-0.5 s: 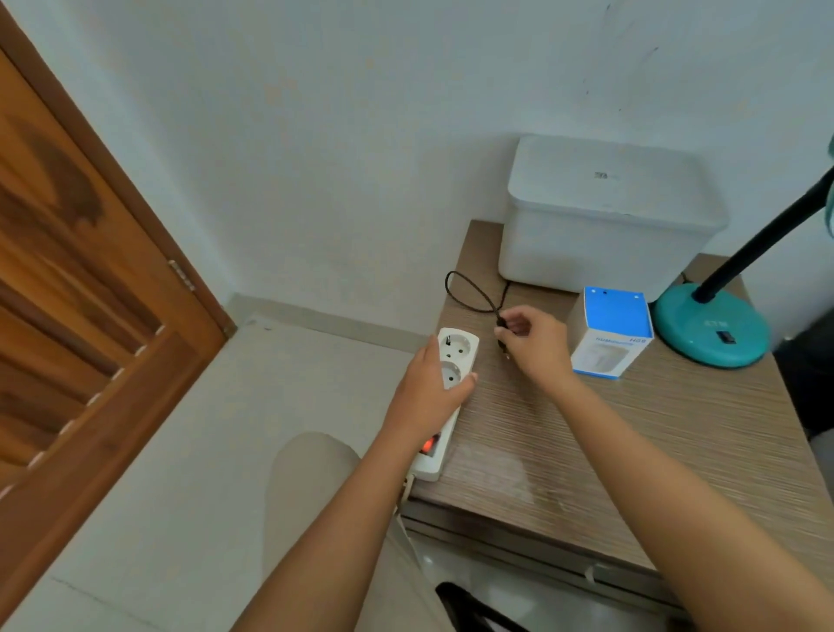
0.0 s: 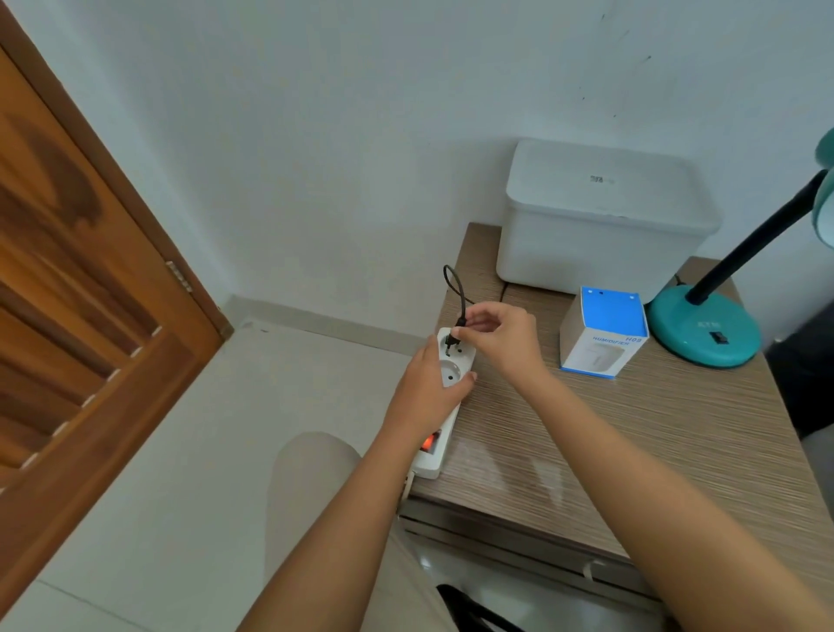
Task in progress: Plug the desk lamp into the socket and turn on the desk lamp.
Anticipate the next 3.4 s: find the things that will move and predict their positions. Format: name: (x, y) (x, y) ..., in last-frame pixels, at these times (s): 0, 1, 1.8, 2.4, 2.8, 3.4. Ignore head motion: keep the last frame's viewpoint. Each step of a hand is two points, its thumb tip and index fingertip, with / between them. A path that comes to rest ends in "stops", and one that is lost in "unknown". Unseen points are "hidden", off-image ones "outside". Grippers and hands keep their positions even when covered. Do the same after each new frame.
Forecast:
left hand: (475, 368)/(447, 332) (475, 369)/(443, 333) (634, 256)/(598, 235) (741, 338)/(669, 302) (717, 346)/(662, 304) (710, 345)/(664, 302)
right hand: (452, 331)/(459, 318) (448, 342)/(452, 341) (699, 283)/(697, 269) (728, 323)/(745, 303) (720, 329)/(741, 306) (723, 327)/(742, 305)

